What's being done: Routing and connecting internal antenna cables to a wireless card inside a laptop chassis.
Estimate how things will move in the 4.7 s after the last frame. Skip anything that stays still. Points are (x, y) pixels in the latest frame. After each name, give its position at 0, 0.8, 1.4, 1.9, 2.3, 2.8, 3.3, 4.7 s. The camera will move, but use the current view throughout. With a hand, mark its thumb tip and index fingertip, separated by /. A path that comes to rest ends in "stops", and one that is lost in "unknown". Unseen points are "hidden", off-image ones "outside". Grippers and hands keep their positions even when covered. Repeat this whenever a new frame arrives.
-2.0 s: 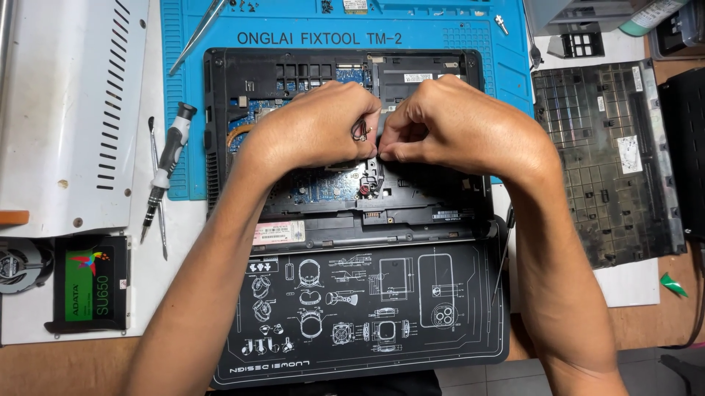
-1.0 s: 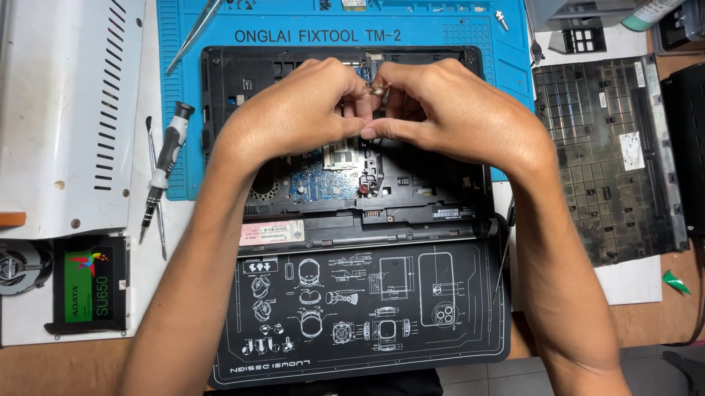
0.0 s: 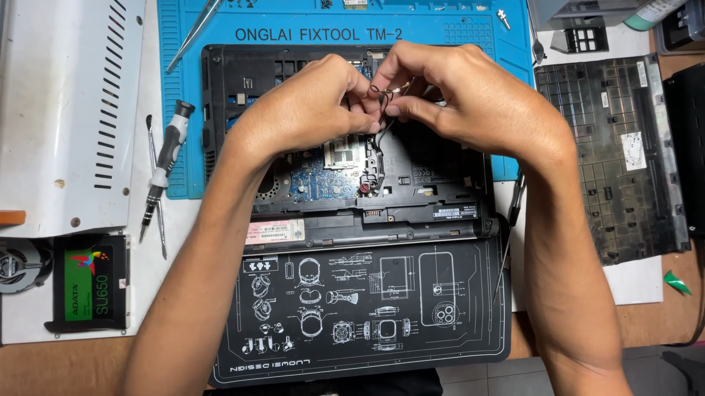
thin black antenna cables: (384, 106) (383, 112) (377, 132) (378, 132) (375, 122) (372, 121) stops
left hand: (374, 125)/(374, 134) (382, 137)/(363, 135) (376, 138)/(358, 140) (371, 130)/(368, 140) (368, 115)/(365, 120) (371, 112)/(366, 117) (355, 114)/(359, 121) (352, 108)/(366, 116)
right hand: (391, 109)/(378, 92) (387, 120)/(377, 104) (386, 129)/(386, 123) (384, 132)/(393, 133) (385, 129)/(396, 136) (379, 130)/(396, 130) (363, 133)/(383, 124) (380, 137)/(394, 135)

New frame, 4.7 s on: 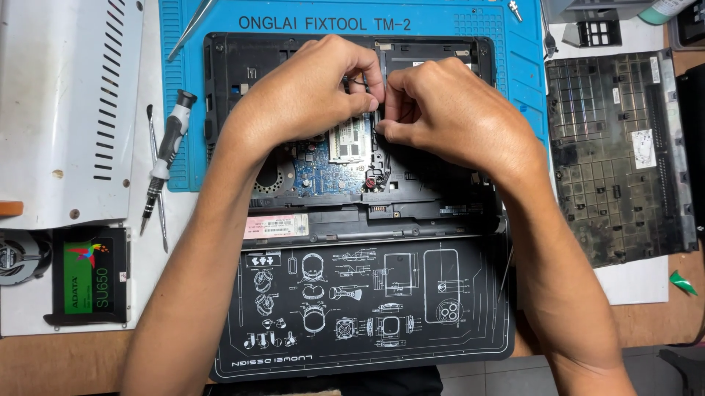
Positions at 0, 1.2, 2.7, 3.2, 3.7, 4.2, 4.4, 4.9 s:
left hand: (359, 100)/(374, 108) (369, 127)/(366, 125) (369, 132)/(369, 126) (376, 141)/(366, 123) (371, 130)/(364, 124) (369, 134)/(368, 124) stops
right hand: (388, 130)/(403, 129) (395, 119)/(388, 116) (404, 131)/(401, 131) (395, 136)/(401, 131) (391, 140)/(403, 131) (390, 140)/(393, 133) (391, 140)/(395, 130) (397, 118)/(402, 124)

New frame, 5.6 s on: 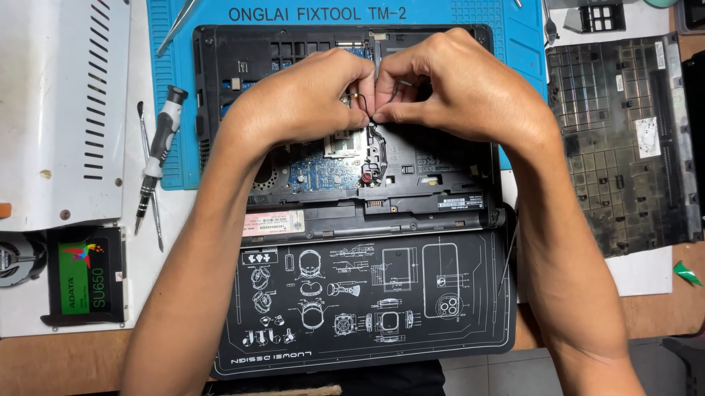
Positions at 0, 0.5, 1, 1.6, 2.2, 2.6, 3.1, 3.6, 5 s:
thin black antenna cables: (367, 112) (373, 105) (366, 87) (368, 79) (367, 82) (365, 83) (366, 81) (376, 84) (380, 76)
left hand: (360, 120)/(361, 117) (350, 91)/(365, 90) (358, 87)/(368, 77) (370, 89)/(354, 90) (365, 88)/(356, 97) (365, 90)/(353, 93) (363, 85)/(352, 95) (354, 78)/(361, 85) (375, 71)/(358, 73)
right hand: (374, 118)/(390, 118) (380, 114)/(383, 120) (381, 93)/(373, 80) (387, 95)/(383, 61) (376, 94)/(379, 94) (364, 100)/(376, 100) (370, 101)/(381, 97) (392, 98)/(382, 84) (366, 103)/(369, 79)

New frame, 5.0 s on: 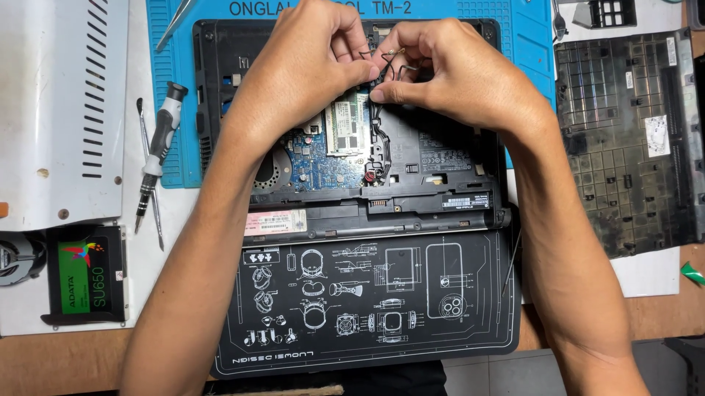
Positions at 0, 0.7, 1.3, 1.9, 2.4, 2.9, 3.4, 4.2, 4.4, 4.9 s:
thin black antenna cables: (384, 72) (384, 74) (372, 74) (374, 74) (374, 74) (374, 79) (370, 73) (380, 92) stops
left hand: (380, 66)/(362, 67) (372, 73)/(372, 70) (356, 73)/(354, 75) (359, 72)/(355, 76) (354, 74)/(354, 75) (350, 76)/(354, 78) (368, 86)/(351, 78) (353, 142)/(374, 121) (354, 161)/(380, 129) (364, 160)/(382, 130)
right hand: (370, 99)/(374, 74) (379, 90)/(397, 81) (372, 86)/(376, 81) (381, 83)/(388, 77) (391, 84)/(395, 79) (395, 92)/(404, 90) (376, 85)/(380, 69) (391, 93)/(398, 92) stops

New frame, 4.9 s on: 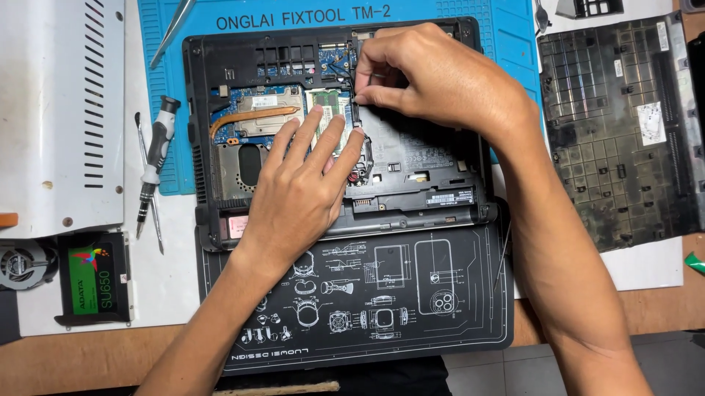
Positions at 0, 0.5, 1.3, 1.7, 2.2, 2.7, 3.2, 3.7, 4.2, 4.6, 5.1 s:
thin black antenna cables: (354, 95) (354, 87) (353, 84) (350, 73) (344, 74) (348, 71) (350, 71) (346, 76) (352, 78) (351, 74) (348, 73)
right hand: (364, 95)/(369, 93) (368, 98)/(374, 97) (375, 88)/(372, 94) (357, 68)/(340, 53) (341, 76)/(329, 70) (340, 77)/(343, 71) (348, 71)/(348, 73) (336, 74)/(344, 76) (339, 71)/(341, 68) (343, 75)/(348, 72) (348, 74)/(349, 74)

